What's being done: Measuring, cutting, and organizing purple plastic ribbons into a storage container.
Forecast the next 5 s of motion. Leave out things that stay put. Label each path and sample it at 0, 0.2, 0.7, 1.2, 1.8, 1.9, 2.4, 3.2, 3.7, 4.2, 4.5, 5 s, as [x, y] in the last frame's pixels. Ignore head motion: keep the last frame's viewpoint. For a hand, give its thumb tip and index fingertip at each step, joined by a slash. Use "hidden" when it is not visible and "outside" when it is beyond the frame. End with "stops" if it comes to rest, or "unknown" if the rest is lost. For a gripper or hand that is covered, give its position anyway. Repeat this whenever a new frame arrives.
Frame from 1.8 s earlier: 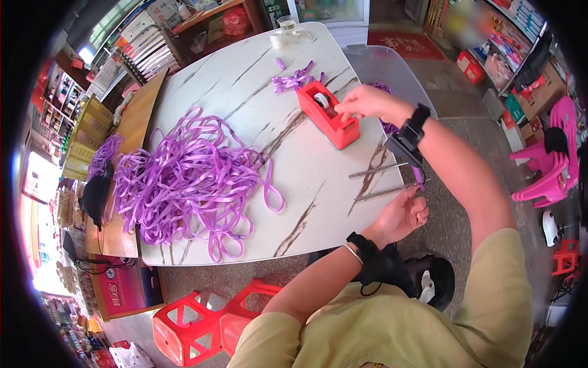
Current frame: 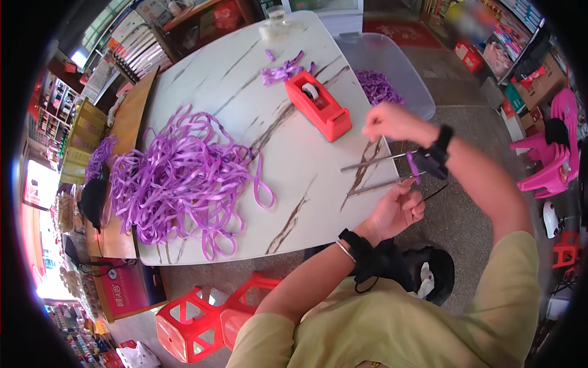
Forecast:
left hand: [408, 189]/[409, 188] [406, 189]/[410, 185] [406, 190]/[413, 182] [406, 189]/[411, 182] [406, 191]/[412, 181] [406, 192]/[413, 182] [403, 193]/[417, 181] [404, 194]/[414, 178] stops
right hand: [367, 131]/[372, 134] [398, 143]/[403, 148] [410, 166]/[415, 166] [411, 165]/[424, 165] [412, 164]/[429, 154] [418, 151]/[423, 155] [392, 168]/[382, 166] [408, 162]/[406, 167] [414, 161]/[411, 168] [418, 160]/[411, 168] [417, 160]/[416, 164] [414, 165]/[419, 166]

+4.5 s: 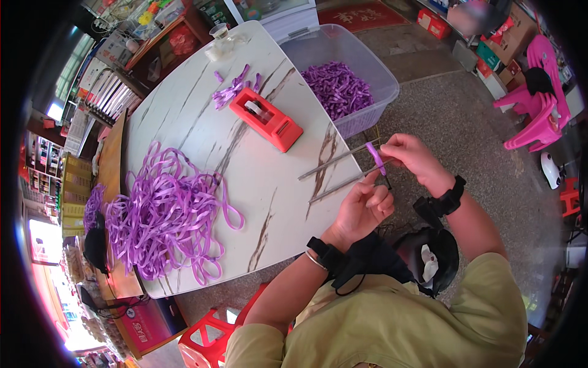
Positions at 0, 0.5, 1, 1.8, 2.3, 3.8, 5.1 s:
left hand: [372, 187]/[382, 165] [374, 186]/[382, 167] [373, 188]/[383, 167] [370, 190]/[382, 166] [371, 190]/[382, 170] [371, 188]/[384, 167] [367, 183]/[380, 186]
right hand: [384, 149]/[385, 152] [380, 155]/[386, 155] [388, 147]/[387, 153] [388, 150]/[384, 158] [373, 160]/[368, 166] [378, 151]/[385, 156] [377, 145]/[366, 155]

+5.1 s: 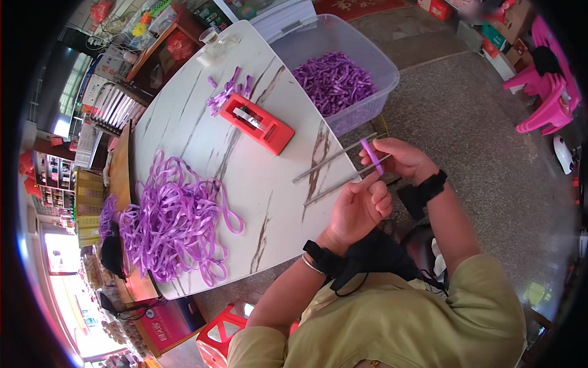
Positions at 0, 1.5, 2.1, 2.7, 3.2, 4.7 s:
folded purple ribbon bundle: [372, 156] [378, 229] [318, 232] [297, 228] [279, 240] [295, 101]
left hand: [363, 184]/[377, 186] [357, 229]/[362, 214] [301, 235]/[301, 223] [284, 237]/[282, 228] [267, 242]/[268, 237] [266, 202]/[270, 193]
right hand: [374, 141]/[364, 151] [376, 214]/[373, 233] [347, 243]/[342, 227] [320, 223]/[313, 218] [291, 242]/[297, 240] [301, 93]/[300, 93]

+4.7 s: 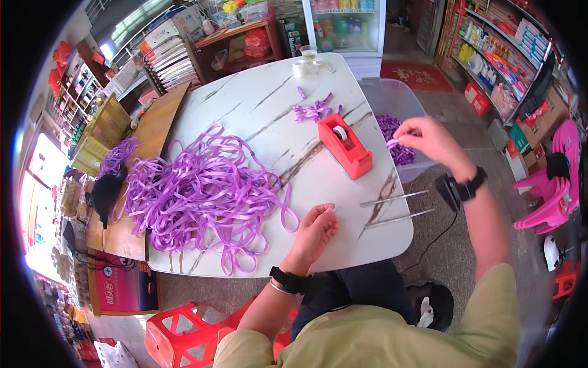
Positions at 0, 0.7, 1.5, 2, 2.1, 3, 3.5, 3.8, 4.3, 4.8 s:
left hand: [329, 212]/[333, 206] [324, 212]/[332, 209] [307, 204]/[316, 204] [302, 202]/[311, 203] [308, 207]/[318, 209] [111, 119]/[104, 125] [107, 161]/[107, 157] [128, 200]/[127, 197] [317, 262]/[321, 263] [433, 289]/[444, 272]
right hand: [401, 140]/[398, 139] [408, 114]/[407, 102] [561, 246]/[559, 240] [561, 251]/[554, 246] [544, 257]/[538, 250] [492, 256]/[492, 252] [497, 250]/[496, 247] [503, 243]/[497, 241] [520, 236]/[511, 230] [531, 147]/[521, 144]

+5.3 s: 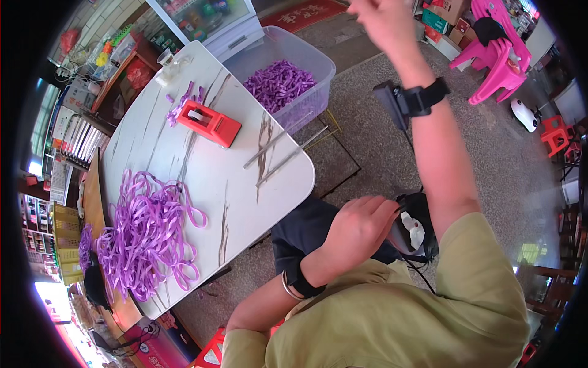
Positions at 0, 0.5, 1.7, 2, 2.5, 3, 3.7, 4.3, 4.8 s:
left hand: [392, 216]/[390, 213] [385, 172]/[391, 158] [389, 220]/[399, 217] [405, 221]/[422, 196] [394, 155]/[392, 148] [386, 147]/[376, 132] [386, 145]/[383, 138] [390, 146]/[378, 130] [388, 148]/[377, 141]
right hand: outside [295, 84]/[301, 80] [342, 42]/[346, 45] [329, 61]/[333, 62] [310, 86]/[317, 86] [335, 94]/[341, 96] [332, 100]/[339, 99] [332, 104]/[338, 103] [327, 107]/[336, 107]

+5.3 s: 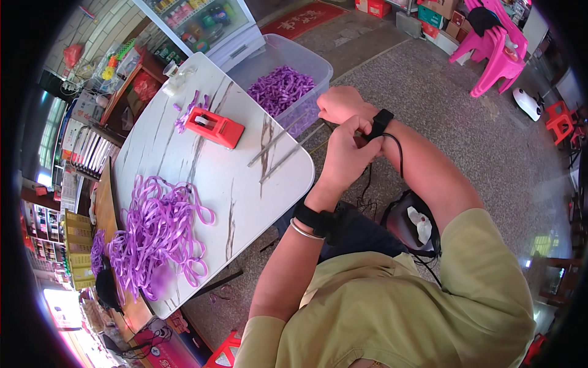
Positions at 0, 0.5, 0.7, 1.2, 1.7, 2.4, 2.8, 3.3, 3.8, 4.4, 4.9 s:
purple ribbon loop: [204, 211] [204, 211] [204, 211] [204, 211] [204, 211] [204, 211] [216, 201] [116, 150] [193, 176] [251, 155] [247, 204]
left hand: [381, 141]/[372, 137] [372, 138]/[363, 129] [372, 135]/[364, 127] [369, 164]/[364, 149] [331, 247]/[330, 204] outside [190, 308]/[183, 282] [207, 247]/[196, 230] [209, 213]/[208, 190] [235, 211]/[242, 202] [243, 218]/[243, 211]
right hand: [327, 114]/[330, 111] [313, 106]/[321, 105] [312, 102]/[321, 102] [315, 61]/[314, 66] [361, 39]/[347, 50] [236, 204]/[231, 198] [195, 190]/[198, 181] [96, 109]/[101, 123] [160, 133]/[162, 146] [272, 78]/[256, 85] [253, 200]/[246, 184]

